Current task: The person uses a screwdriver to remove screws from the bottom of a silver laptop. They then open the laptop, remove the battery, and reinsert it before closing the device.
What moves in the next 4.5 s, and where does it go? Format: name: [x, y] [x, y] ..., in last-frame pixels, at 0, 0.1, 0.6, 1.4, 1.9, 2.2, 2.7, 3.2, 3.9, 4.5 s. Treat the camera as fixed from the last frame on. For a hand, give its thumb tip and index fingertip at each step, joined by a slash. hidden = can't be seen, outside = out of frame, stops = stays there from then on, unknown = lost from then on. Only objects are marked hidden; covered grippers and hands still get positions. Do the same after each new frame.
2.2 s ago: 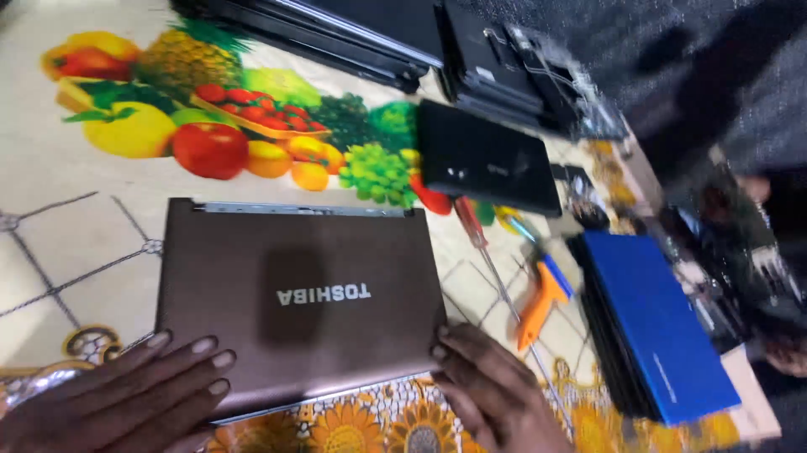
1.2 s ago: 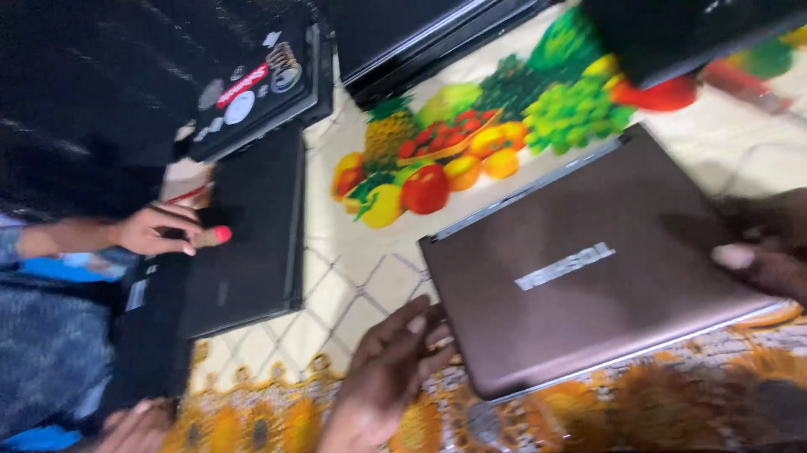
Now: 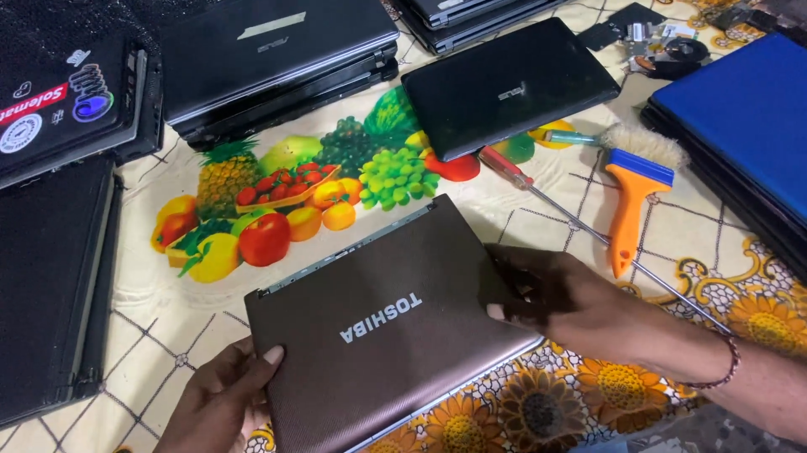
brown and silver Toshiba laptop: [385, 330] [384, 330] [447, 153] [385, 208] [321, 371] [305, 367] [306, 244] [331, 263] [365, 300] [411, 349]
left hand: [274, 342]/[289, 325] [274, 333]/[288, 316] [340, 171]/[340, 175] [282, 222]/[287, 223] [203, 379]/[204, 362] [168, 383]/[202, 334] [208, 322]/[199, 323] [223, 345]/[235, 302] [306, 198]/[303, 233] [435, 244]/[397, 257]
right hand: [486, 301]/[475, 246] [489, 292]/[478, 238] [563, 134]/[548, 94] [490, 165]/[482, 144] [479, 381]/[431, 315] [469, 354]/[430, 305] [425, 225]/[414, 223] [420, 202]/[420, 227] [470, 405]/[470, 424] outside

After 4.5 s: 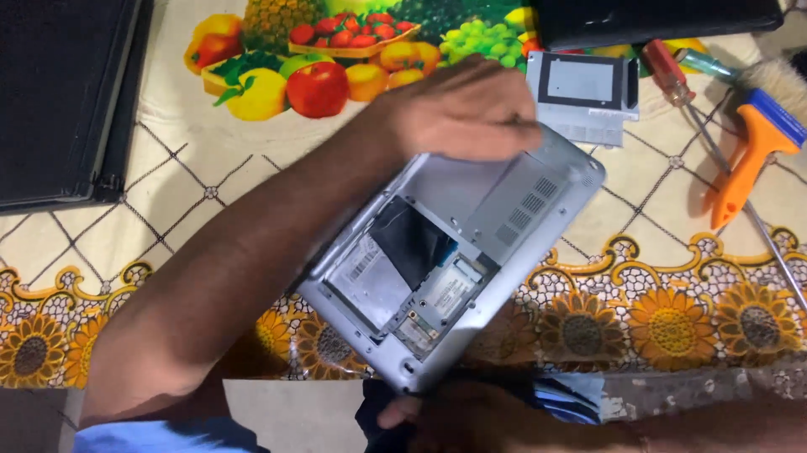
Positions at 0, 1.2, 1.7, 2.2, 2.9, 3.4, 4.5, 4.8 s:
silver vented cover panel: [580, 96] [580, 96] [580, 96] [578, 95] [627, 95] [731, 61] [533, 91] [404, 125]
left hand: [528, 132]/[486, 131] [559, 191]/[552, 183] [317, 313]/[337, 257] [302, 314]/[310, 273] [382, 360]/[378, 298] [371, 314]/[374, 266] [443, 73]/[474, 48] [343, 71]/[314, 105]

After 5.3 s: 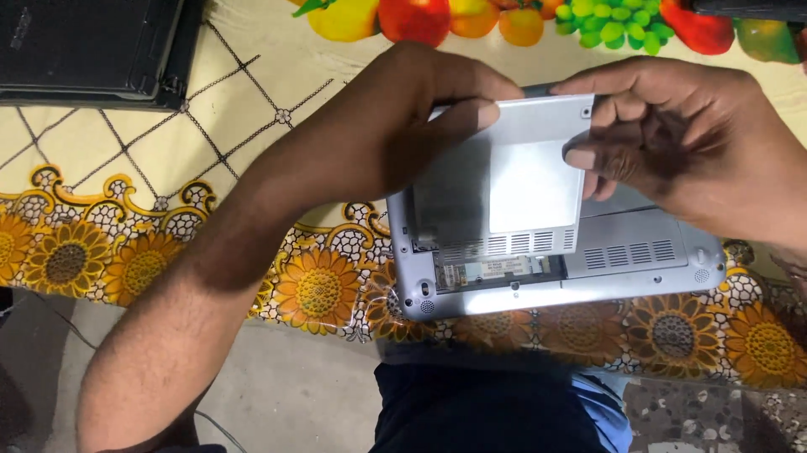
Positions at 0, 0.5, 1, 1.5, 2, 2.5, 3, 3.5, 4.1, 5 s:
silver vented cover panel: [504, 176] [494, 197] [498, 205] [490, 204] [490, 211] [484, 214] [487, 214] [519, 195] [397, 65] [375, 91]
left hand: [504, 105]/[520, 130] [473, 134]/[495, 127] [482, 145]/[505, 131] [469, 147]/[498, 130] [463, 158]/[493, 142] [454, 162]/[484, 145] [453, 183]/[491, 147] [466, 135]/[499, 112] outside [308, 12]/outside
right hand: [579, 165]/[551, 96] [569, 177]/[537, 114] [574, 191]/[549, 130] [565, 186]/[542, 130] [561, 191]/[532, 133] [562, 201]/[534, 134] [570, 222]/[556, 143] [698, 50]/[705, 5] [667, 111]/[629, 92] [602, 269]/[568, 177]

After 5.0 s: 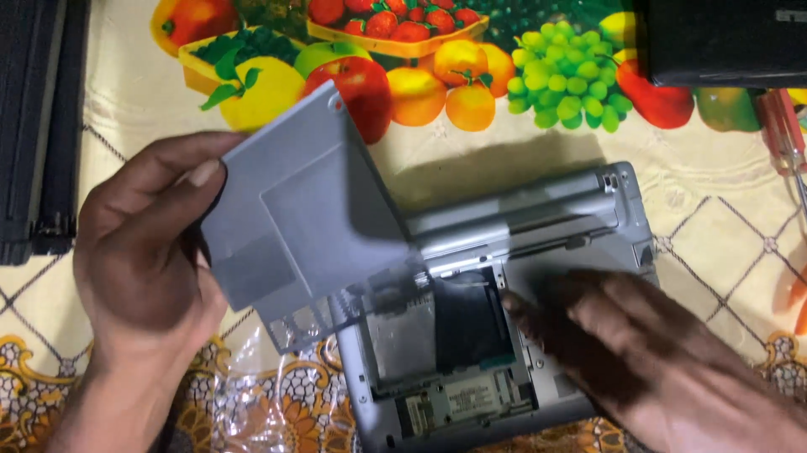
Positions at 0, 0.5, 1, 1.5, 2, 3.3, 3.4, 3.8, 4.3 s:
silver vented cover panel: [309, 216] [311, 200] [312, 177] [307, 152] [293, 148] [278, 147] [278, 150] [275, 165] [270, 157]
left hand: [204, 175]/[225, 138] [204, 157]/[219, 124] [209, 138]/[226, 115] [201, 126]/[219, 106] [179, 124]/[198, 99] [161, 122]/[170, 120] [166, 127]/[172, 122] [167, 137]/[162, 158] [158, 128]/[161, 145]
right hand: [572, 390]/[531, 296] [568, 370]/[516, 317] [558, 390]/[516, 314] [495, 371]/[423, 340] [369, 359]/[352, 331] [348, 323]/[323, 260] [349, 321]/[315, 248] [353, 315]/[328, 264] [356, 320]/[330, 266]

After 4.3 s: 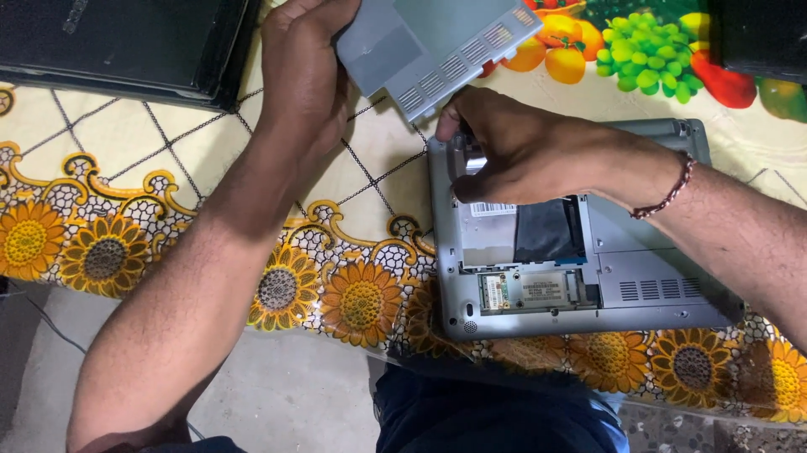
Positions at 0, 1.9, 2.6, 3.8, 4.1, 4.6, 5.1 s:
silver vented cover panel: [431, 38] [542, 125] [557, 227] [553, 235] [550, 236] [535, 240] [532, 242]
left hand: outside/[362, 8] [487, 61]/[500, 52] [538, 194]/[547, 174] [533, 203]/[542, 184] [526, 206]/[539, 188] [502, 218]/[527, 185] [499, 230]/[503, 191]
right hand: [465, 189]/[446, 148] [698, 209]/[672, 158] [612, 254]/[626, 151] [612, 262]/[627, 154] [603, 266]/[622, 181] [599, 275]/[601, 167] [590, 286]/[588, 174]

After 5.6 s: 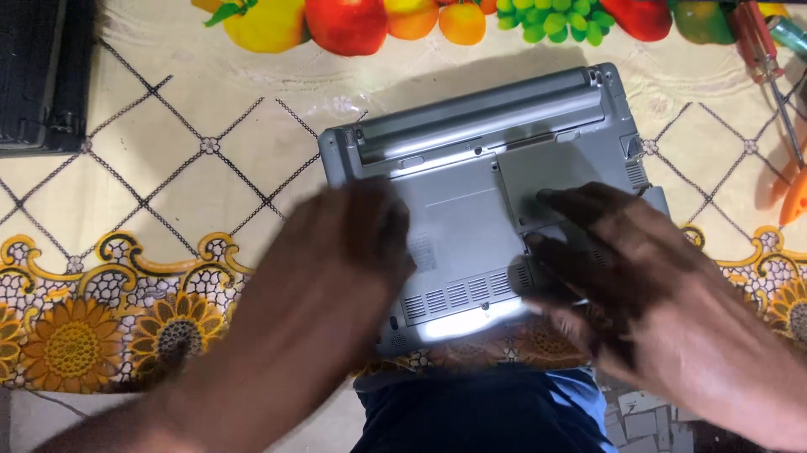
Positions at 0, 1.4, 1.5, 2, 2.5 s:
brown and silver Toshiba laptop: [494, 211] [494, 211] [494, 211] [496, 244] [496, 322]
silver vented cover panel: [451, 239] [451, 239] [451, 239] [438, 268] [428, 332]
left hand: [402, 256]/[387, 237] [540, 339]/[501, 252] [526, 324]/[502, 244] [547, 346]/[528, 262] [438, 393]/[506, 346]
right hand: [564, 327]/[522, 250] [738, 242]/[714, 170] [706, 187]/[678, 113] [558, 132]/[571, 103] [582, 251]/[643, 270]

